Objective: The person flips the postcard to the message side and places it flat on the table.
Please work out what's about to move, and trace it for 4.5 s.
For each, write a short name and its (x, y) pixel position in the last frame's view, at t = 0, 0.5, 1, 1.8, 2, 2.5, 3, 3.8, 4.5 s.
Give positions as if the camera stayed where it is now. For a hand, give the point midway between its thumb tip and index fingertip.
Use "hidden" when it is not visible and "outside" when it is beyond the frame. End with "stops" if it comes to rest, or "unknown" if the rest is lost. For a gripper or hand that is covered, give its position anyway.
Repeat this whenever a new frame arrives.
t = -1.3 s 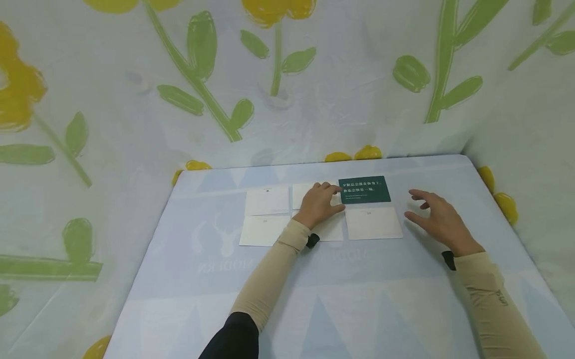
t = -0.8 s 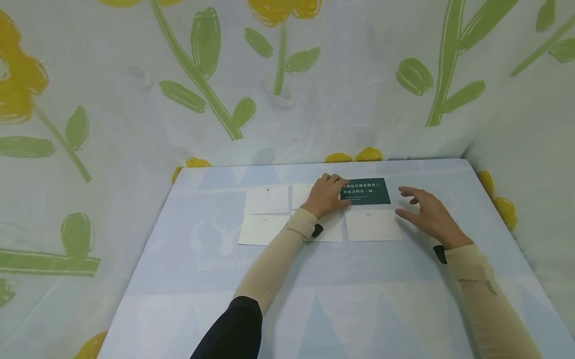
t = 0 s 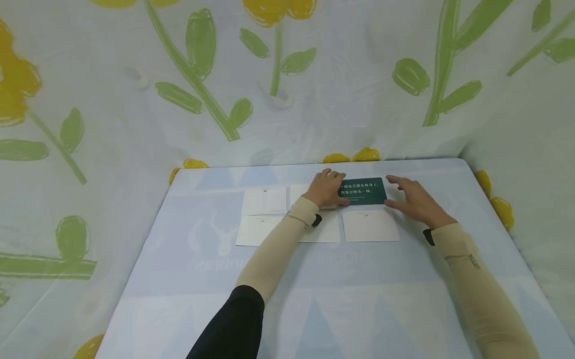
right hand: (386, 191) (378, 186) (373, 187) (374, 188) (374, 188) (378, 184) (387, 181) (388, 193) (392, 197)

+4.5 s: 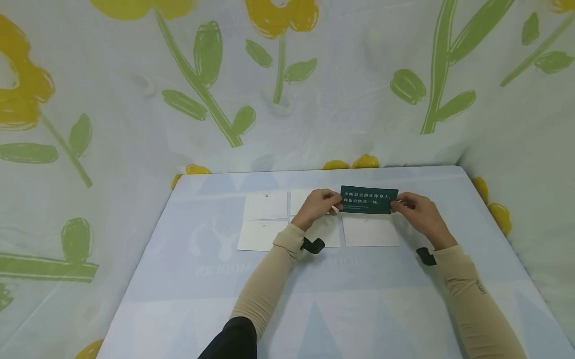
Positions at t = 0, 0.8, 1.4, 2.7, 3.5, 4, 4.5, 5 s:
right hand: (392, 202) (390, 207) (390, 204) (388, 199) (385, 192) (384, 191) (384, 196) (383, 197)

